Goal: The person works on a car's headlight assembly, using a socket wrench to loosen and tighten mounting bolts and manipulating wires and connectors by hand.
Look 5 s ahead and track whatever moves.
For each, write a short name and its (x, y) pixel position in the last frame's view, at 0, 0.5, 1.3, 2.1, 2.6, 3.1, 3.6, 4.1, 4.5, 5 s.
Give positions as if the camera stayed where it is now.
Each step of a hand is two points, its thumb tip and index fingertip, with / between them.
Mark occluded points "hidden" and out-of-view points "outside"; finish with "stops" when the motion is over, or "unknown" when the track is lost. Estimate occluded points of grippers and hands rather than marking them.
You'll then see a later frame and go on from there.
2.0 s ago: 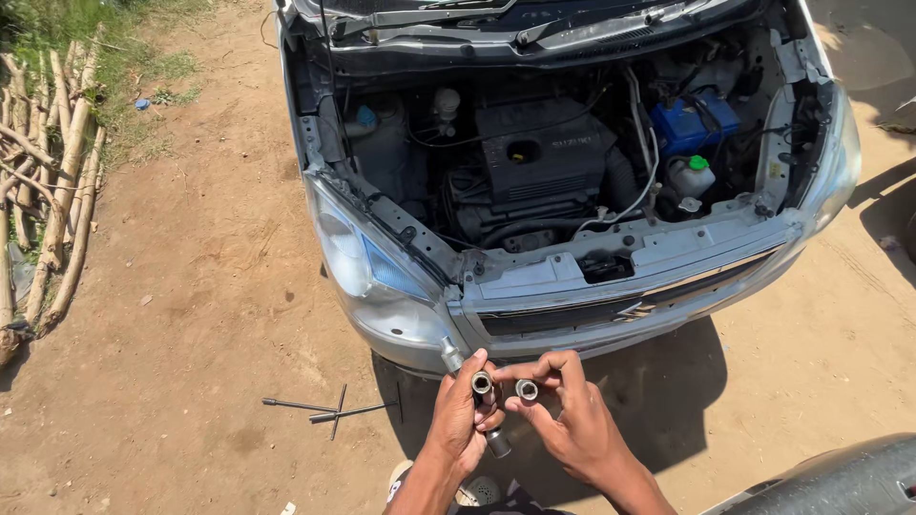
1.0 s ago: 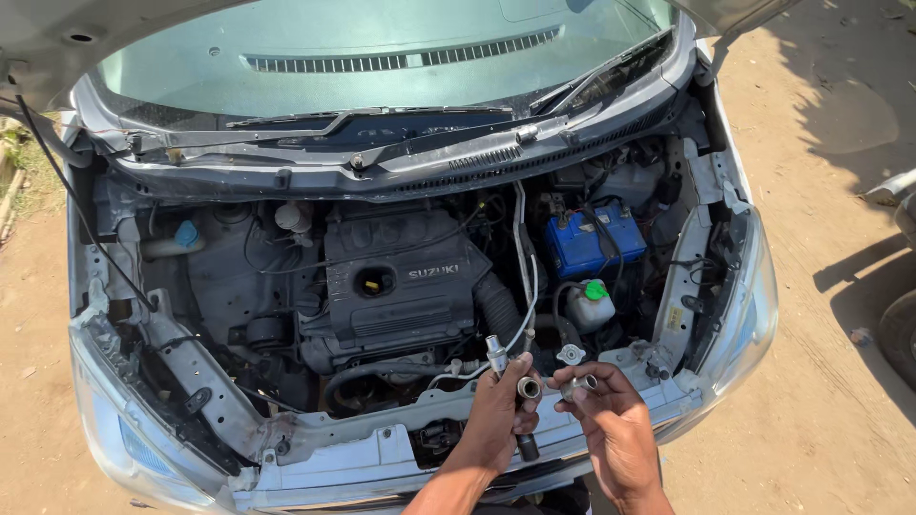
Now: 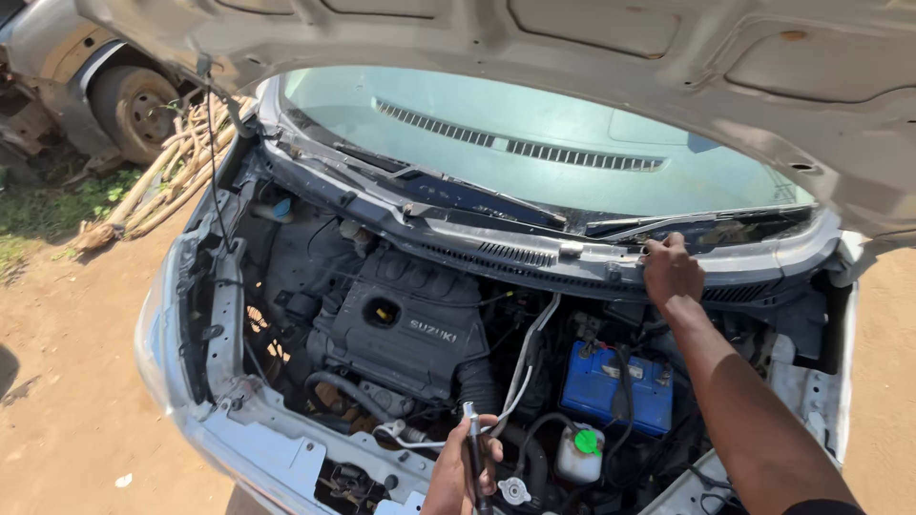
dark socket wrench bar: (477, 465) (487, 469) hidden (459, 363) (456, 381) (450, 442) (423, 498) (416, 475) (488, 491) outside
short steel socket: (644, 256) (621, 250) stops
bright chrome socket: (471, 416) (510, 441) hidden (708, 275) (503, 381) (486, 450) (443, 507) (441, 474) (512, 452) (607, 505)
left hand: (461, 423)/(492, 425) (504, 461)/(517, 454) (421, 393)/(426, 387) (462, 339)/(494, 341) (454, 395)/(469, 377) (448, 445)/(445, 461) (429, 500)/outside (428, 476)/(414, 502) (544, 454)/(507, 473) outside/(622, 503)
right hand: (645, 257)/(646, 248) (525, 404)/(517, 429) (493, 421)/(519, 436) (686, 283)/(715, 271) (499, 386)/(519, 368) (487, 468)/(488, 424) outside/(434, 480) (419, 494)/(441, 445) (505, 502)/(492, 484) outside

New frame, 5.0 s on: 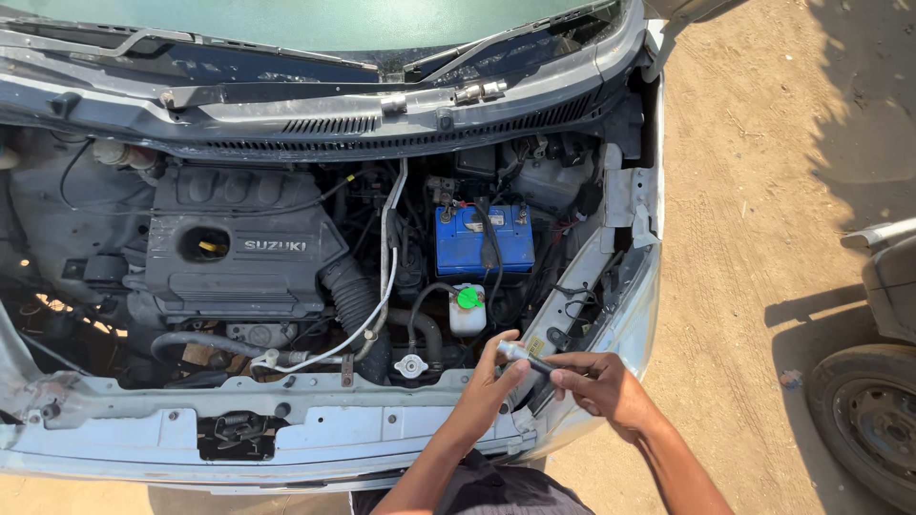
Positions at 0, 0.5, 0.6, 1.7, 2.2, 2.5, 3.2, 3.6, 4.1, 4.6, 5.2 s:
dark socket wrench bar: (547, 369) (588, 325) (587, 328) (570, 312) (550, 315) (554, 313) (564, 319) (553, 326) stops
bright chrome socket: (512, 351) (566, 329) (568, 331) hidden hidden hidden hidden hidden hidden hidden hidden
left hand: (523, 362)/(525, 343) (497, 385)/(503, 382) (504, 377)/(509, 375) (564, 331)/(567, 318) (559, 332)/(557, 322) (559, 332)/(554, 325) (566, 332)/(565, 320) (555, 332)/(559, 323) stops
right hand: (553, 372)/(544, 364) (597, 329)/(600, 323) (598, 332)/(598, 326) (567, 287)/(564, 305) (541, 299)/(555, 323) (544, 298)/(558, 313) (560, 316)/(587, 318) (562, 327)/(577, 325) (568, 325)/(582, 322) (564, 327)/(575, 314) (555, 319)/(575, 319)

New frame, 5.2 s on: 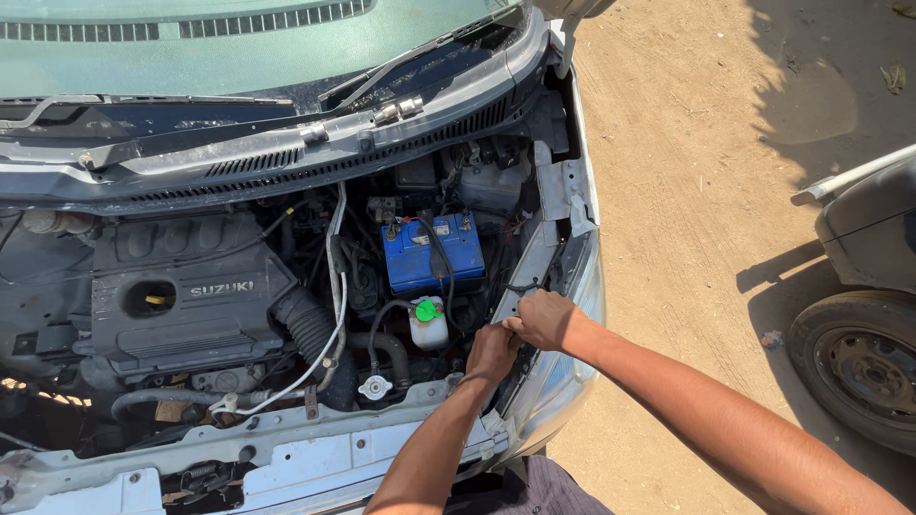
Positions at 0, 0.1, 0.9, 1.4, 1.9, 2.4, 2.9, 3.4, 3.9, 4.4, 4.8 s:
dark socket wrench bar: (514, 330) (514, 331) (521, 334) (521, 338) (519, 341) (525, 336) (520, 335) (534, 332) (625, 293) (637, 270) (649, 195)
bright chrome socket: hidden hidden hidden hidden hidden hidden hidden hidden (579, 289) (594, 257) (622, 199)
left hand: (519, 337)/(519, 328) (521, 338)/(518, 328) (518, 341)/(521, 334) (521, 346)/(520, 339) (528, 345)/(524, 340) (530, 344)/(527, 340) (520, 342)/(521, 333) (520, 348)/(516, 313) (520, 344)/(516, 344) (483, 327)/(474, 318) (535, 288)/(535, 284)
right hand: (513, 330)/(534, 327) (521, 331)/(531, 327) (518, 338)/(535, 327) (513, 341)/(536, 332) (517, 346)/(542, 342) (516, 341)/(546, 333) (524, 341)/(538, 332) (547, 326)/(553, 324) (628, 305)/(634, 301) (636, 286)/(645, 289) (653, 197)/(660, 200)

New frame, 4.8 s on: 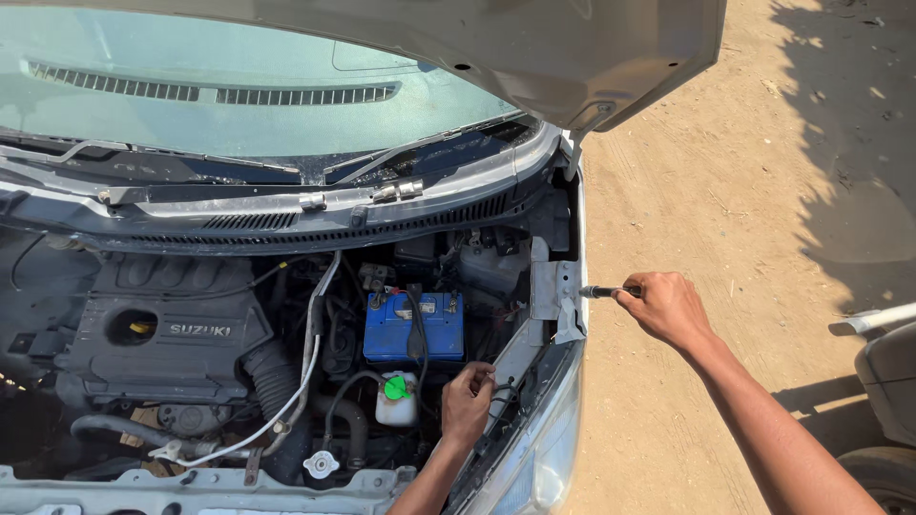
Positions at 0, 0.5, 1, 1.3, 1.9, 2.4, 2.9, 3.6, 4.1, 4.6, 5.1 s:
dark socket wrench bar: (615, 292) (588, 292) (575, 294) (578, 287) (573, 284) (564, 290) (576, 290) (585, 286) (585, 297) (505, 441) (394, 512)
bright chrome socket: (588, 292) hidden hidden hidden hidden hidden hidden hidden hidden (480, 454) hidden
left hand: (490, 374)/(492, 369) (552, 325)/(547, 318) (572, 300)/(578, 293) (576, 290)/(578, 279) (570, 280)/(569, 268) (577, 299)/(571, 283) (576, 275)/(571, 283) (570, 277)/(568, 285) (599, 326)/(582, 307) outside/(419, 500) outside
right hand: (618, 295)/(627, 298) (586, 292)/(605, 293) (578, 300)/(593, 293) (578, 287)/(593, 293) (585, 281)/(596, 279) (575, 252)/(570, 286) (563, 268)/(572, 292) (565, 278)/(577, 294) (583, 292)/(593, 294) (502, 445)/(501, 427) (383, 511)/(392, 496)

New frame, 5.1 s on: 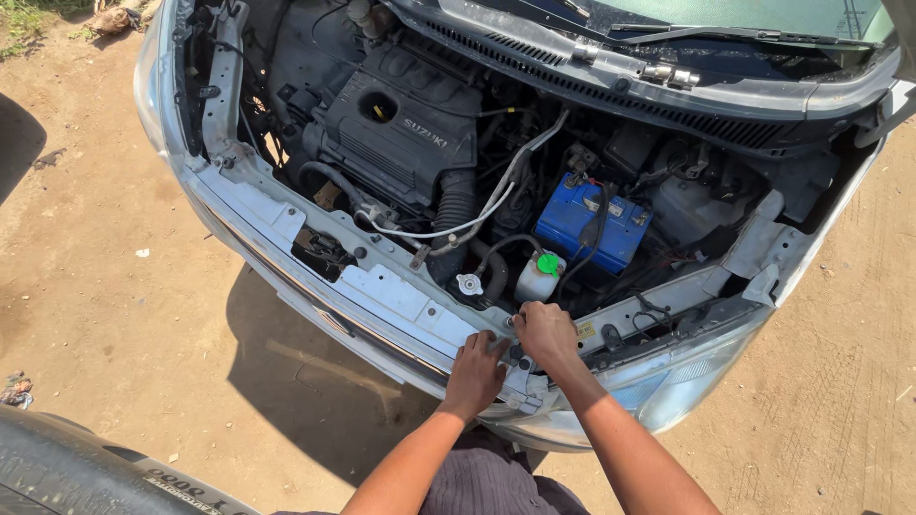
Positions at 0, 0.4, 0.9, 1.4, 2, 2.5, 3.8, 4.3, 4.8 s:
dark socket wrench bar: (518, 323) (502, 326) (508, 302) (509, 302) (514, 315) (522, 315) hidden hidden hidden
left hand: (500, 370)/(506, 341) (501, 335)/(510, 315) (499, 305)/(505, 297) (501, 305)/(504, 301) (495, 299)/(508, 294) (506, 314)/(518, 307) (351, 174)/(351, 177) (287, 192)/(282, 189) (407, 205)/(406, 192)
right hand: (513, 316)/(521, 314) (510, 334)/(512, 334) (514, 306)/(529, 317) (512, 312)/(524, 317) (533, 341)/(534, 347) (527, 306)/(516, 316) unknown

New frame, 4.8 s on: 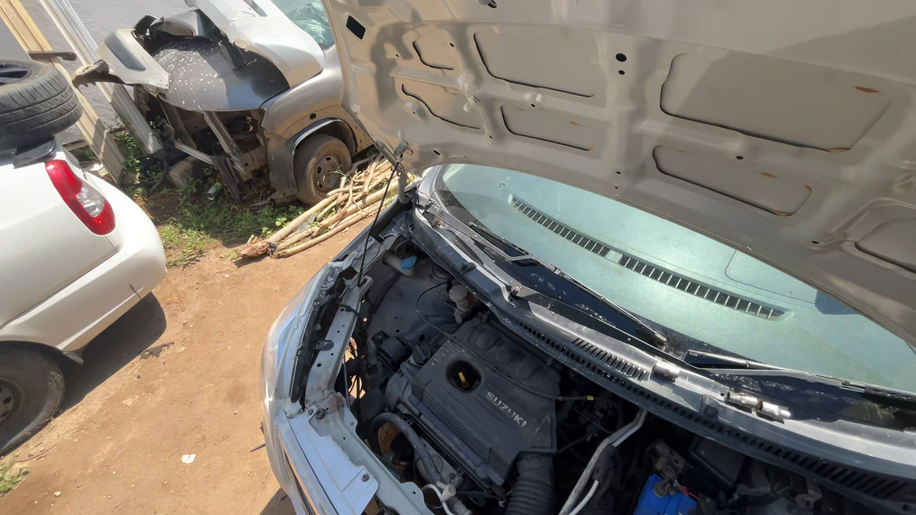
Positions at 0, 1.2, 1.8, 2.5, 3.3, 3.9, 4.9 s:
left hand: (473, 456)/(473, 439) outside outside outside outside outside outside

